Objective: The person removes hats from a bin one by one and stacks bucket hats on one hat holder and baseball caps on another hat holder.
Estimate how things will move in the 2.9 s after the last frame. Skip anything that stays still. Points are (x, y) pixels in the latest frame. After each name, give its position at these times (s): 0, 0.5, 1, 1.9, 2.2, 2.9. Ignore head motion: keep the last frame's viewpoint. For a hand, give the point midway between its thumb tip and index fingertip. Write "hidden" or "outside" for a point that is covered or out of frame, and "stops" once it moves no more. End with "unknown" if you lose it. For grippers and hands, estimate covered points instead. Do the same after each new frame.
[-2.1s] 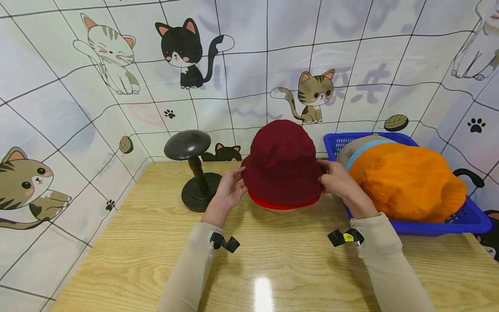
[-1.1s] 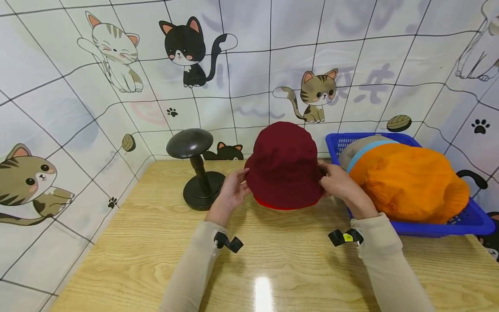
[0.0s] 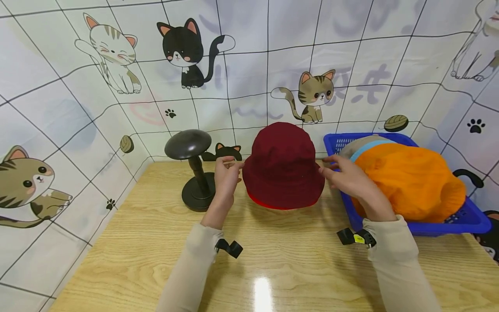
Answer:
left hand: (242, 160) (275, 163) (327, 186) (353, 199) stops
right hand: (324, 163) (359, 148) (429, 146) (435, 153) (439, 159) (451, 138)

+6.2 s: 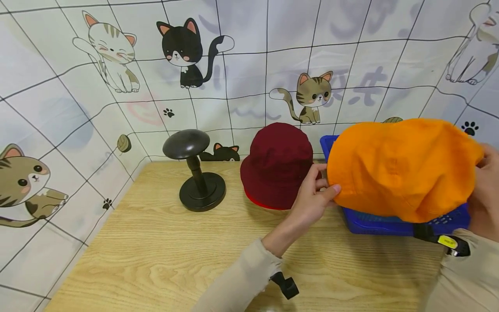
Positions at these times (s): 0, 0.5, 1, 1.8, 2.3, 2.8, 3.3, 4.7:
orange bucket hat: (403, 169) (392, 156) (335, 149) (289, 147) (284, 149) (282, 148) (280, 147) (281, 152)
left hand: (342, 177) (325, 162) (284, 156) (246, 147) (244, 149) (242, 150) (239, 149) (245, 157)

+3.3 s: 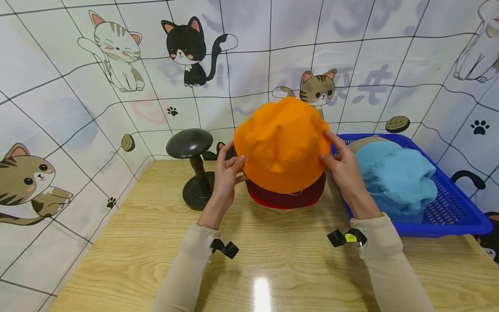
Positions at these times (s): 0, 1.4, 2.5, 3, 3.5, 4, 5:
orange bucket hat: (283, 146) (285, 150) (285, 153) (284, 158) stops
left hand: (243, 148) (248, 156) (250, 157) (251, 163) (252, 166) (246, 165) (305, 187)
right hand: (327, 141) (323, 154) (323, 159) (321, 165) (321, 167) (323, 168) (411, 150)

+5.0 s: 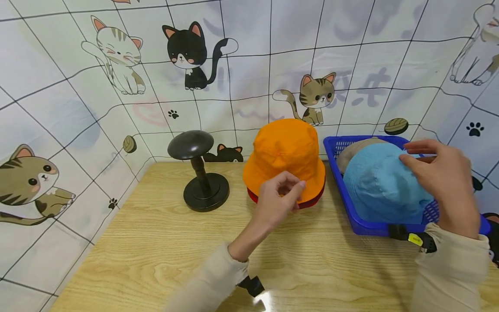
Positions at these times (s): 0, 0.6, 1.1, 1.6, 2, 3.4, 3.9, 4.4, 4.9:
light blue bucket hat: (385, 182) (385, 182) (390, 182) (402, 174) (408, 163) (376, 177) (376, 178) (384, 167) (362, 143)
left hand: (308, 187) (353, 207) (353, 199) (353, 199) (357, 196) (344, 192) (346, 192) (345, 185) (309, 164)
right hand: (409, 149) (427, 165) (426, 161) (439, 138) (469, 121) unknown

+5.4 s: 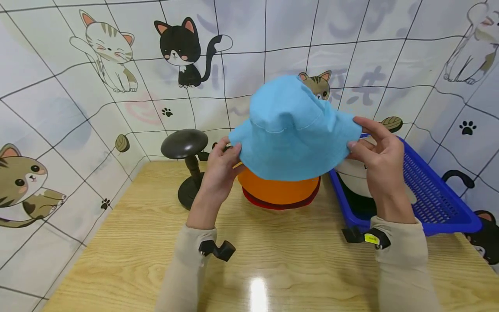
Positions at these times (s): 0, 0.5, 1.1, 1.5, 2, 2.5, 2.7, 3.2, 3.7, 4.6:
light blue bucket hat: (292, 130) (281, 136) (280, 141) (280, 145) (279, 148) (279, 149) (279, 150) (279, 153) (280, 153) (279, 158)
left hand: (246, 141) (242, 144) (241, 147) (241, 151) (240, 154) (242, 155) (243, 157) (244, 161) (242, 160) (245, 164)
right hand: (357, 130) (333, 132) (323, 145) (326, 150) (323, 155) (323, 156) (322, 158) (322, 159) (322, 157) (320, 165)

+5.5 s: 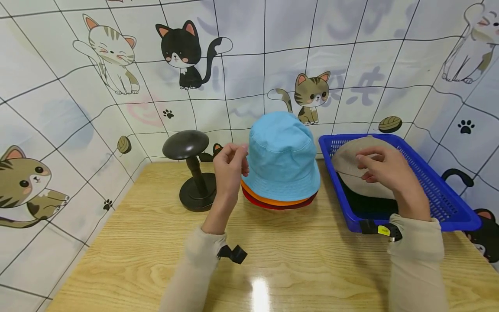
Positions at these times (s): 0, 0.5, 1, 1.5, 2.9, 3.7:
beige Colorado baseball cap: (358, 166) (358, 166) hidden hidden (385, 115) (355, 95)
left hand: (251, 152) (338, 199) (362, 210) (363, 208) (363, 208) (326, 166)
right hand: (361, 155) (419, 166) unknown

